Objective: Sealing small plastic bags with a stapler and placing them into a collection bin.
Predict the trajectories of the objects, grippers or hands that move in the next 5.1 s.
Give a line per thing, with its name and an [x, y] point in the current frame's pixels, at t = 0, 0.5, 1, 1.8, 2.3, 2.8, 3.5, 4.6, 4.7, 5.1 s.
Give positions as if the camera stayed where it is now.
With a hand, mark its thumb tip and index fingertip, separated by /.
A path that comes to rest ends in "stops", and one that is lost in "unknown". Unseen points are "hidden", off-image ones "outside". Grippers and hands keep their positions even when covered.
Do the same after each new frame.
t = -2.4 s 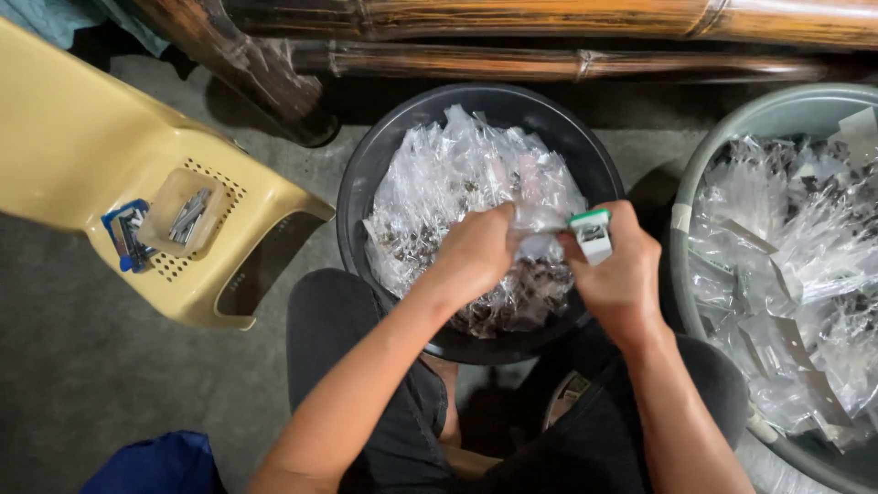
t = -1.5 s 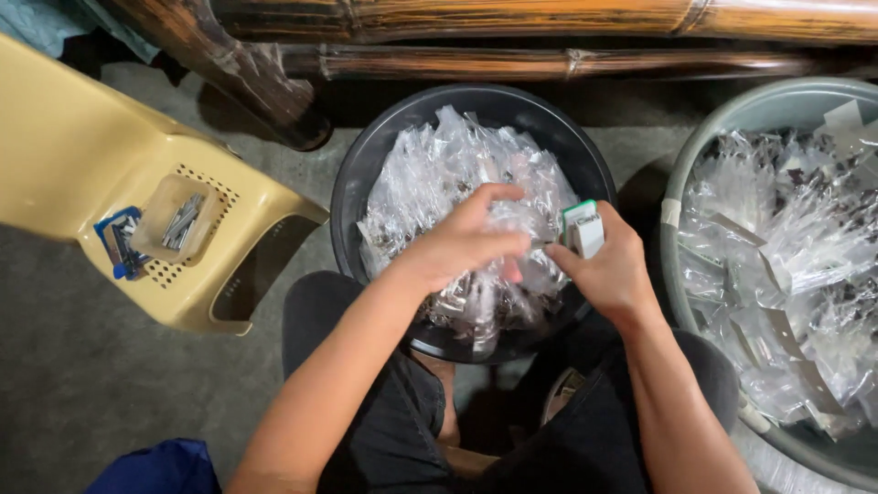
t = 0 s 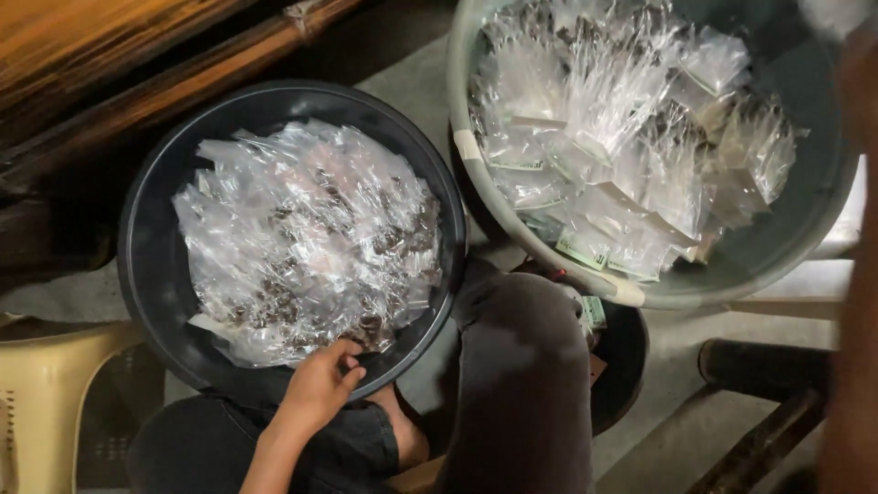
green and white stapler: hidden hidden hidden [686, 385] [415, 242] [466, 236] [322, 245] [373, 220] [366, 221] [318, 229]
small stack of green paper labels: hidden hidden [568, 343] [678, 341] [342, 289] [407, 243] [257, 284] [338, 240] [327, 248] hidden
small clear bag with dark contents: hidden hidden hidden hidden hidden [222, 291] [238, 315] [195, 398] [225, 374] [287, 349]
left hand: [362, 371]/[362, 354] [362, 381]/[358, 364] [352, 400]/[349, 382] [499, 399]/[486, 354] [304, 302]/[304, 323] [216, 252]/[209, 262] [195, 312]/[187, 313] [184, 382]/[130, 354] [226, 360]/[184, 346] [309, 325]/[272, 328]
right hand: [817, 61]/outside [813, 303]/[821, 308] [547, 352]/[555, 333] [663, 357]/[680, 322] [372, 266]/[380, 247] [433, 243]/[452, 214] [301, 273]/[318, 246] [354, 194]/[359, 165] [326, 212]/[340, 179] [286, 204]/[314, 226]

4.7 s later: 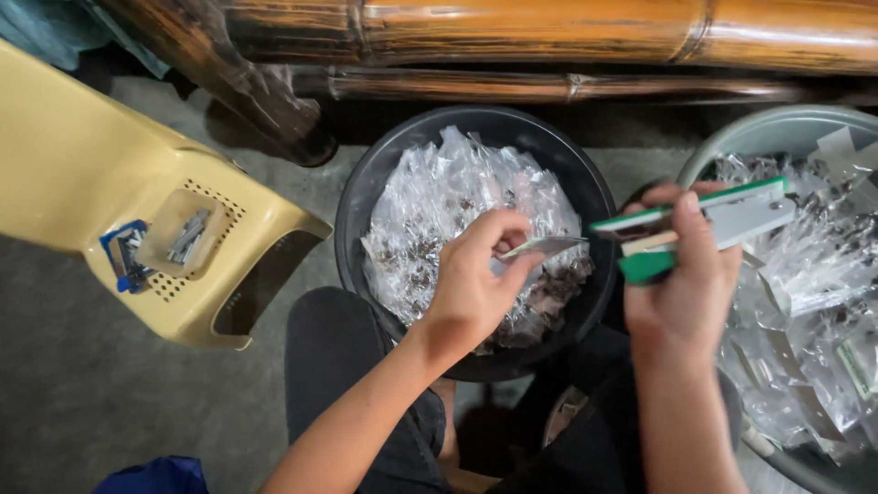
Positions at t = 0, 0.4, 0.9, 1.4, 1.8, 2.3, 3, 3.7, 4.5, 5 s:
green and white stapler: [700, 225] [608, 217] [676, 243] [705, 271] [640, 227] [641, 181] [706, 215] [691, 238] [720, 266] [639, 246]
small clear bag with dark contents: [538, 266] [545, 281] [576, 233] [610, 248] [561, 235] hidden hidden hidden hidden hidden
small clear bag with dark contents: hidden hidden hidden [421, 216] [431, 196] [532, 198] [526, 248] [527, 289] [619, 241] [562, 250]
small clear bag with dark contents: hidden hidden hidden hidden hidden hidden hidden hidden [437, 203] [490, 204]
left hand: [541, 258]/[532, 232] [570, 275]/[550, 261] [564, 204]/[576, 192] [422, 207]/[425, 209] [442, 175]/[435, 179] [522, 230]/[490, 172] [523, 229]/[512, 211] [520, 277]/[527, 263] [447, 198]/[447, 203] [508, 182]/[487, 167]
right hand: [679, 205]/[694, 190] [606, 189]/[600, 215] [628, 231]/[651, 220] [667, 253]/[690, 254] [593, 235]/[624, 223] [587, 196]/[618, 177] [642, 186]/[685, 161] [647, 229]/[664, 219] [668, 260]/[700, 249] [596, 259]/[627, 241]

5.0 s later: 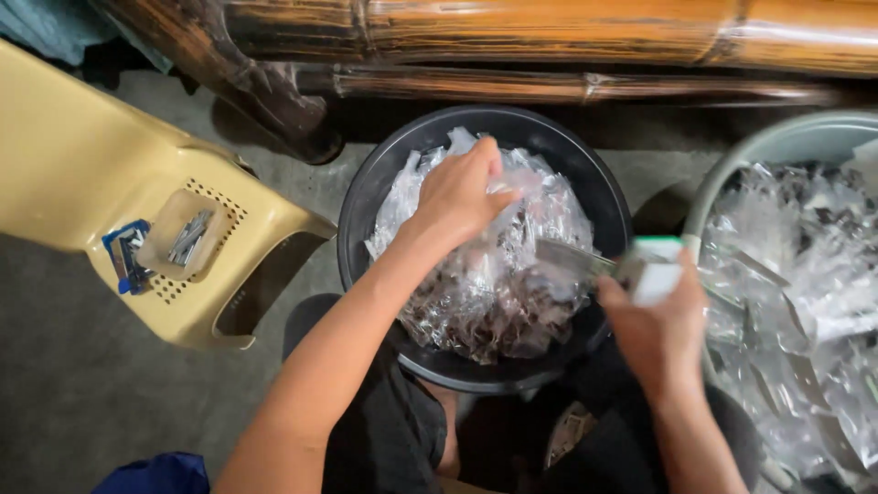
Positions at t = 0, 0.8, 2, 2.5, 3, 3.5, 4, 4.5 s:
green and white stapler: [653, 270] [705, 283] [619, 240] [638, 285] [618, 282] [636, 287] [837, 276] hidden
small clear bag with dark contents: [494, 220] [581, 295] [562, 303] [559, 283] [550, 294] [552, 328] [660, 336] hidden
left hand: [513, 196]/[491, 181] [605, 310]/[621, 286] [565, 288]/[561, 272] [574, 287]/[533, 234] [528, 281]/[537, 256] [566, 313]/[577, 243] [568, 396]/[568, 380] [495, 364]/[500, 353]
right hand: [606, 282]/[639, 263] [616, 279]/[669, 258] [606, 204]/[612, 237] [582, 290]/[615, 275] [584, 291]/[614, 275] [591, 298]/[622, 290] [774, 290]/[790, 281] unknown

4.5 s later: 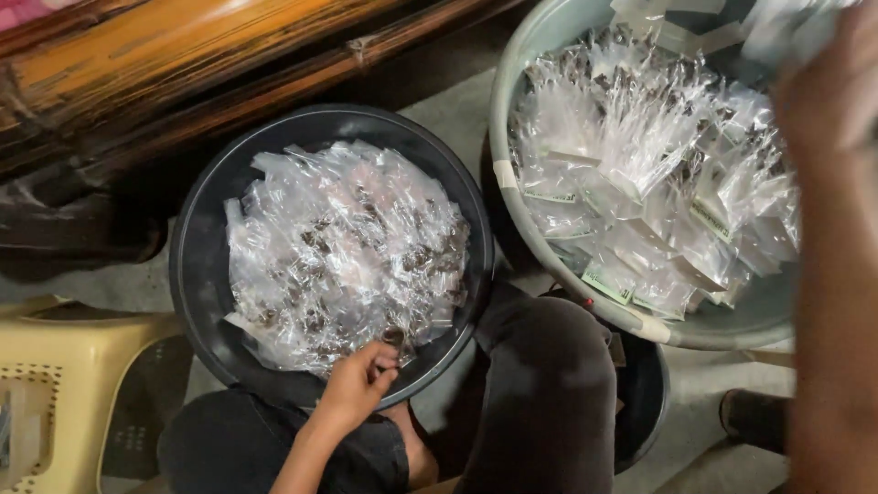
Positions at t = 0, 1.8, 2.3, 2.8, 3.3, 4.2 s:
green and white stapler: hidden [651, 333] [490, 226] [498, 223] [493, 209] [407, 290]
small stack of green paper labels: hidden [546, 307] [465, 198] [462, 198] [420, 218] [280, 344]
small clear bag with dark contents: hidden hidden hidden [362, 274] [328, 254] [293, 374]
left hand: [393, 372]/[395, 356] [508, 340]/[512, 289] [326, 235]/[335, 238] [371, 264]/[373, 274] [327, 250]/[320, 244] [281, 373]/[269, 331]

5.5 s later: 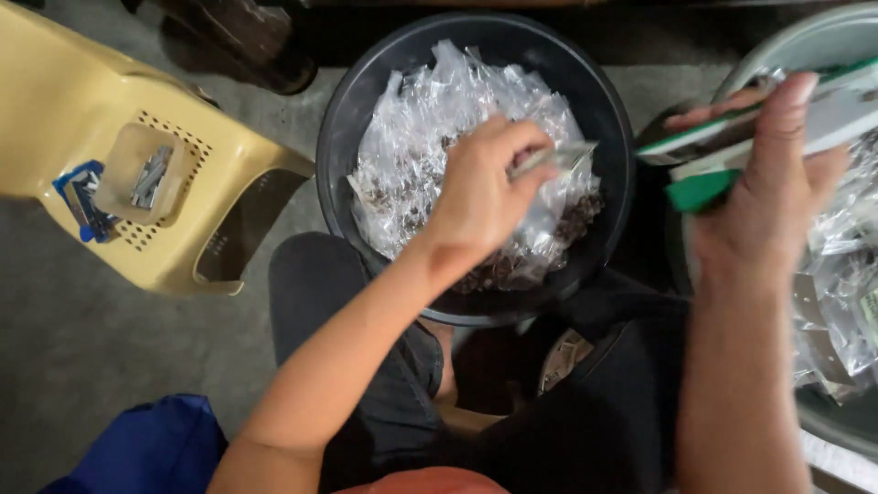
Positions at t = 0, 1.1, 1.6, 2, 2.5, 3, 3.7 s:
green and white stapler: [761, 137] [722, 171] [724, 154] [759, 193] [756, 159] [707, 136] [788, 165]
small clear bag with dark contents: [546, 192] [613, 183] hidden hidden hidden hidden hidden
small clear bag with dark contents: hidden [508, 182] [576, 137] [596, 211] [581, 209] [580, 206] [688, 92]
left hand: [563, 174]/[560, 168] [514, 151]/[498, 173] [570, 218]/[522, 134] [578, 204]/[624, 192] [582, 196]/[581, 187] [593, 167]/[598, 160] [676, 82]/[680, 76]
right hand: [756, 95]/[739, 109] [658, 174]/[699, 162] [632, 157]/[679, 134] [668, 195]/[720, 173] [756, 101]/[764, 106] [745, 79]/[724, 85] [756, 112]/[785, 105]

